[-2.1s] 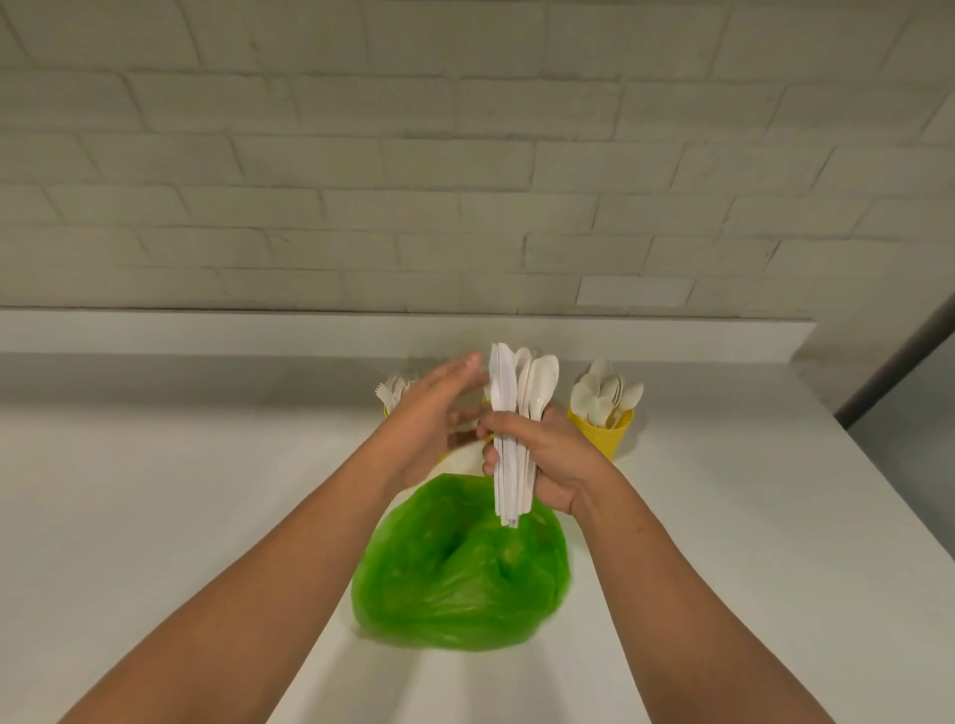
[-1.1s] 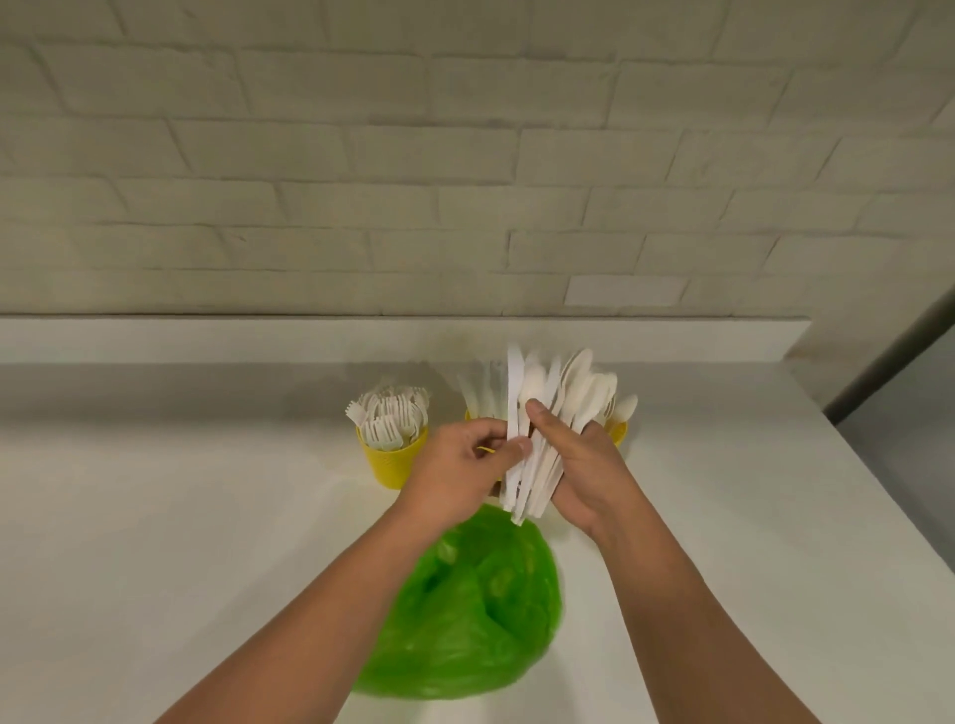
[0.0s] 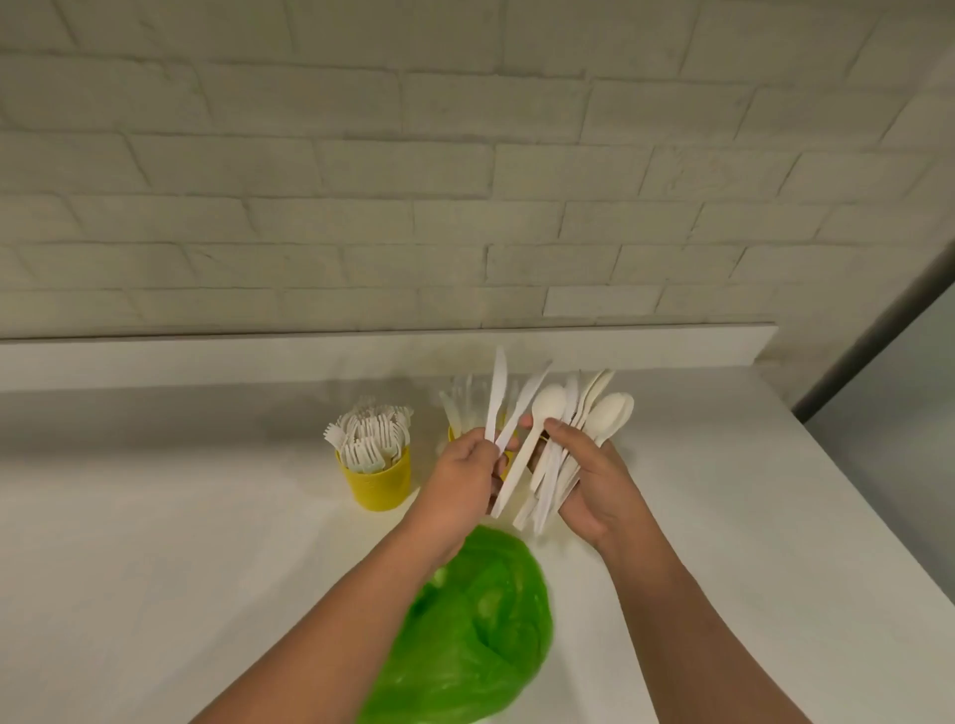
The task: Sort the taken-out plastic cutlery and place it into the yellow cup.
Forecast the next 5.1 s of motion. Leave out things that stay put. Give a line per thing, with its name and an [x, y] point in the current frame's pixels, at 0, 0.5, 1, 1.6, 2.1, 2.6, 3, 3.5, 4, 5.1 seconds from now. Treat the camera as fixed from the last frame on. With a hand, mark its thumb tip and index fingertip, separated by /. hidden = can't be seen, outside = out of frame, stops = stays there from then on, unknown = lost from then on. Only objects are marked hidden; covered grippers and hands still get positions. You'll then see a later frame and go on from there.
bundle of white plastic cutlery: [567, 445] [594, 439] [579, 451] [587, 447] [606, 437] [596, 473] [568, 460] [550, 421] [570, 422] [560, 458]
bunch of white plastic knives: [501, 418] [548, 430] [559, 448] [527, 436] [504, 436] [495, 435] [508, 450] [501, 433] [478, 393] hidden
left hand: [489, 451]/[514, 457] [566, 467]/[540, 468] [544, 472]/[534, 479] [520, 469]/[527, 491] [509, 463]/[512, 492] [511, 467]/[515, 477] [514, 461]/[529, 482] [521, 443]/[515, 459] [484, 403]/[489, 394] [543, 410]/[525, 376]
right hand: [542, 423]/[523, 422] [560, 423]/[554, 410] [551, 419]/[543, 418] [566, 415]/[554, 408] [589, 399]/[588, 401] [564, 447]/[562, 432] [525, 446]/[517, 442] [505, 410]/[516, 424] [534, 406]/[533, 405] [516, 457]/[509, 453]

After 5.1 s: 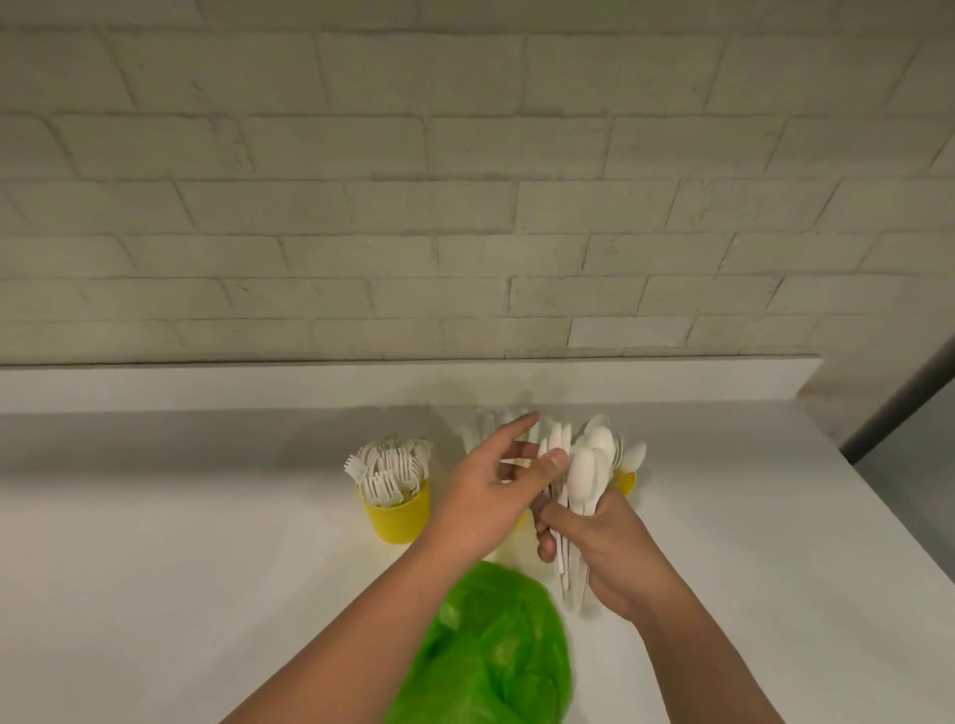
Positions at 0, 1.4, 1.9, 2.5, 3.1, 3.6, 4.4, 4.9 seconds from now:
bundle of white plastic cutlery: [579, 502] [683, 520] [757, 487] [735, 507] [726, 507] [733, 501] [653, 488] [530, 467]
bunch of white plastic spoons: hidden [593, 559] [568, 537] [628, 422] [624, 430] hidden hidden hidden
white plastic fork: hidden hidden [673, 479] [689, 509] [688, 516] [677, 513] [604, 486] [464, 524]
left hand: [560, 453]/[544, 414] [598, 485]/[619, 496] [554, 478]/[571, 487] [620, 386]/[629, 375] [621, 416]/[630, 394] [648, 440]/[638, 420] [597, 513]/[594, 493] [477, 517]/[484, 492]
right hand: [533, 499]/[527, 494] [636, 476]/[630, 498] [708, 453]/[707, 461] [689, 482]/[681, 493] [685, 482]/[678, 490] [682, 474]/[675, 486] [605, 464]/[603, 462] [488, 468]/[502, 471]

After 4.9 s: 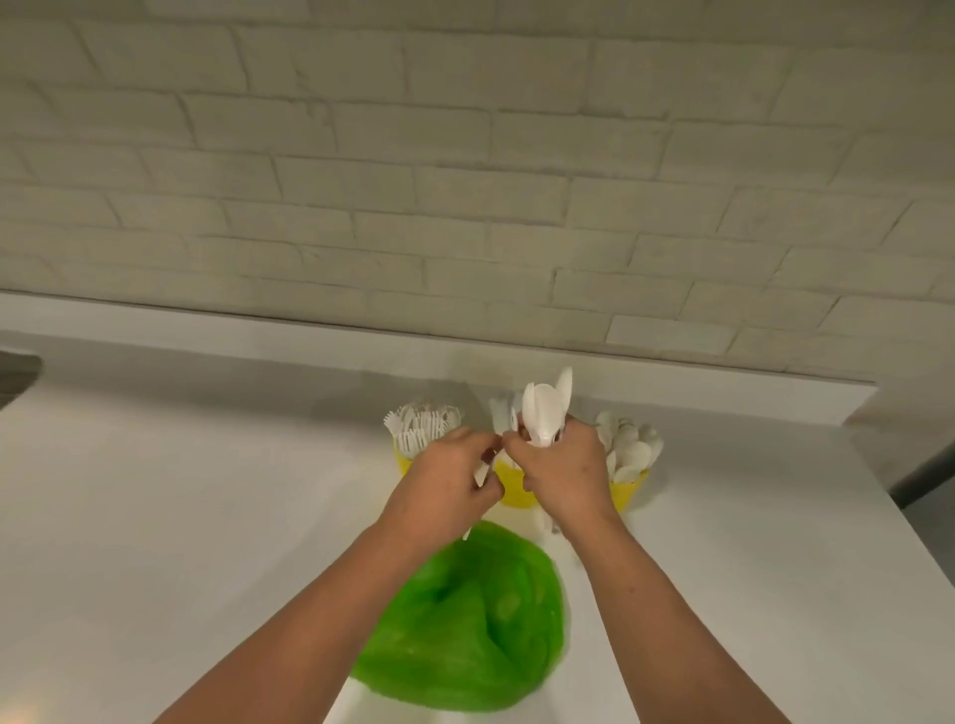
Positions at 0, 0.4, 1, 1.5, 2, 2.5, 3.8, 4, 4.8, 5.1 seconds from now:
bundle of white plastic cutlery: [546, 439] [540, 424] [549, 450] [508, 461] [481, 453] [498, 438] [502, 450] [514, 446] [626, 404] [632, 390]
white plastic fork: [480, 481] [443, 429] [425, 407] hidden hidden hidden hidden hidden hidden hidden
left hand: [493, 477]/[502, 456] [443, 418]/[443, 397] [432, 408]/[427, 378] [442, 430]/[442, 414] [489, 403]/[485, 389] [481, 402]/[495, 430] [507, 427]/[513, 435] [525, 438]/[536, 437] [648, 362]/[633, 378] [634, 362]/[628, 365]
right hand: [508, 434]/[520, 439] [496, 404]/[500, 397] [515, 423]/[513, 422] [476, 450]/[473, 453] [463, 448]/[459, 465] [495, 427]/[476, 447] [506, 452]/[496, 444] [525, 454]/[525, 454] [635, 420]/[625, 422] [635, 396]/[641, 394]

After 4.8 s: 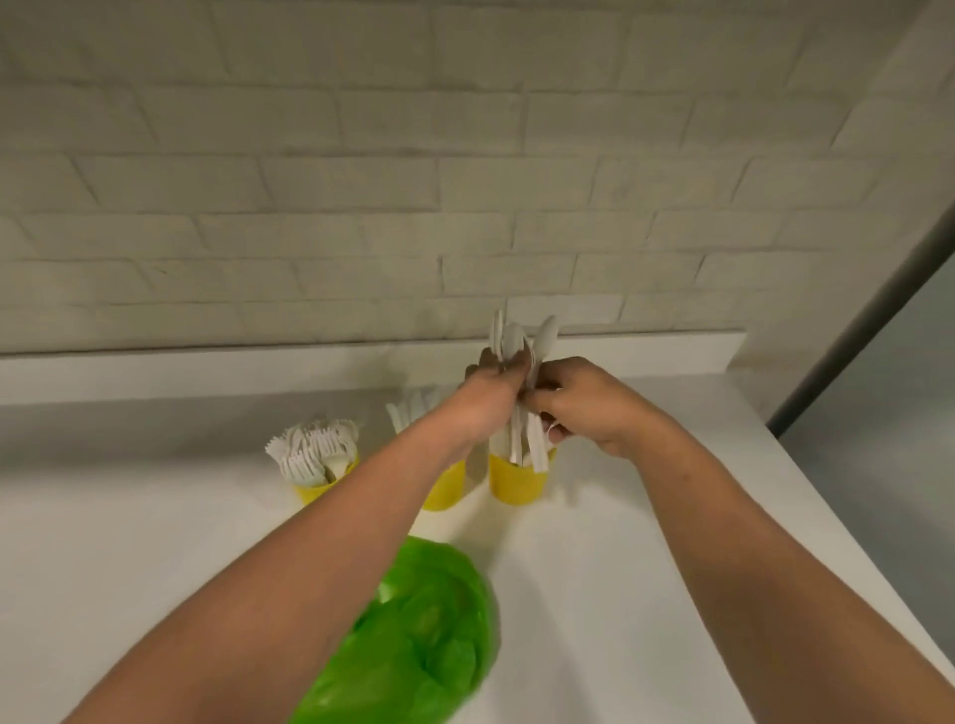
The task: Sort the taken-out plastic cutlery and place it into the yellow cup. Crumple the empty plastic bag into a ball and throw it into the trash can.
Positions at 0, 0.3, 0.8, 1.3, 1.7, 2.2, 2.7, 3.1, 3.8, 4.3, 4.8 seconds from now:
green plastic bag: [406, 639] [406, 639] [406, 639] [406, 639] [406, 639] [406, 639] [406, 639] [406, 639] [406, 639] [373, 649] [383, 568]
bundle of white plastic cutlery: [521, 388] [526, 374] [534, 400] [536, 416] [529, 426] hidden hidden hidden hidden hidden hidden
left hand: [533, 344]/[526, 360] [522, 344]/[519, 348] [530, 388]/[517, 375] [545, 417]/[520, 404] [512, 400]/[509, 403] [527, 420]/[529, 403] [532, 432]/[526, 390] [536, 427]/[513, 380] [461, 513]/[464, 506] [328, 597]/[323, 575] [309, 577]/[327, 521]
right hand: [531, 403]/[522, 407] [528, 379]/[535, 375] [536, 408]/[559, 410] [548, 393]/[558, 382] [542, 387]/[521, 399] [539, 416]/[538, 379] [537, 407]/[541, 393] [555, 414]/[575, 393] [566, 498]/[572, 485] [438, 628]/[437, 629] [373, 608]/[365, 572]

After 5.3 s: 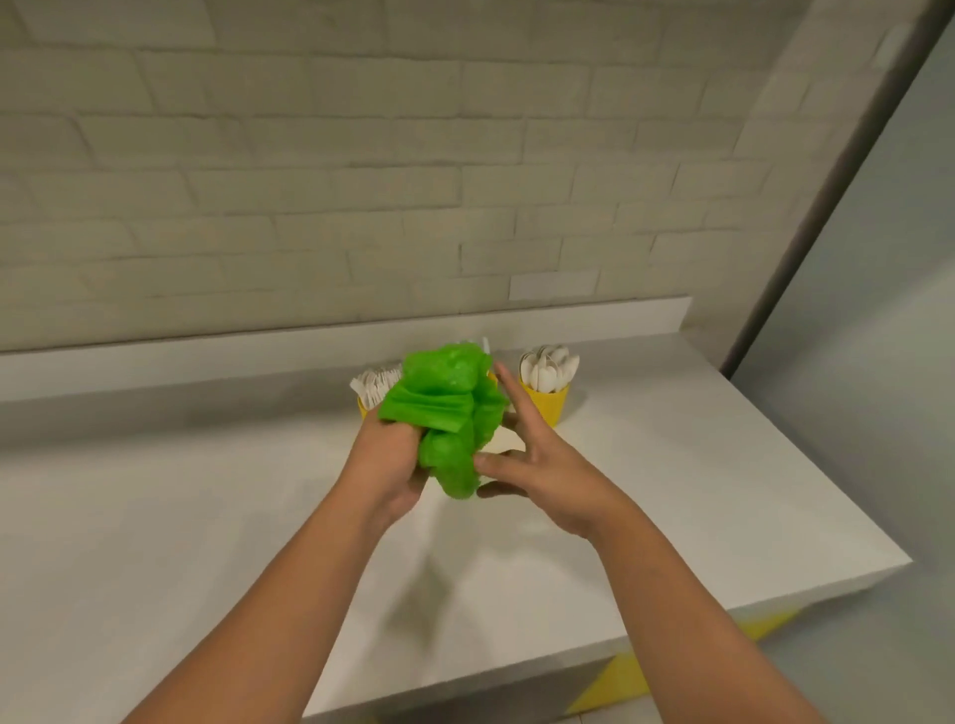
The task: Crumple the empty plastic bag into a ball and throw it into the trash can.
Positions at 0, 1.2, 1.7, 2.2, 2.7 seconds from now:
green plastic bag: [446, 413] [683, 562] [828, 704] outside outside
left hand: [451, 405]/[462, 384] [670, 561]/[687, 538] [829, 703]/[828, 699] outside outside
right hand: [470, 458]/[494, 365] [710, 560]/[676, 539] outside/[849, 673] outside outside

